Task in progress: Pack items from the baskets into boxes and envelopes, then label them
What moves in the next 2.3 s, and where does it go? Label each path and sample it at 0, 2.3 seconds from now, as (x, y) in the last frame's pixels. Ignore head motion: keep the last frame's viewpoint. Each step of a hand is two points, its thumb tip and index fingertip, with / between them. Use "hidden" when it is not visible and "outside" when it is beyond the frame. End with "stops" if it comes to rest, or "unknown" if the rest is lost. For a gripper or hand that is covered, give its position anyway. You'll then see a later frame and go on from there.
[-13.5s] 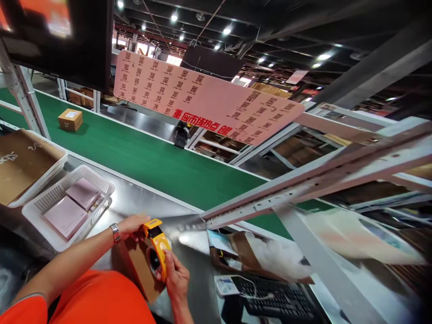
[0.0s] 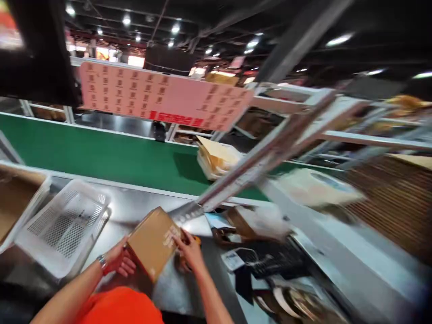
brown cardboard box: (154, 243) (158, 233)
right hand: (172, 237)/(175, 231) (166, 269)/(158, 273)

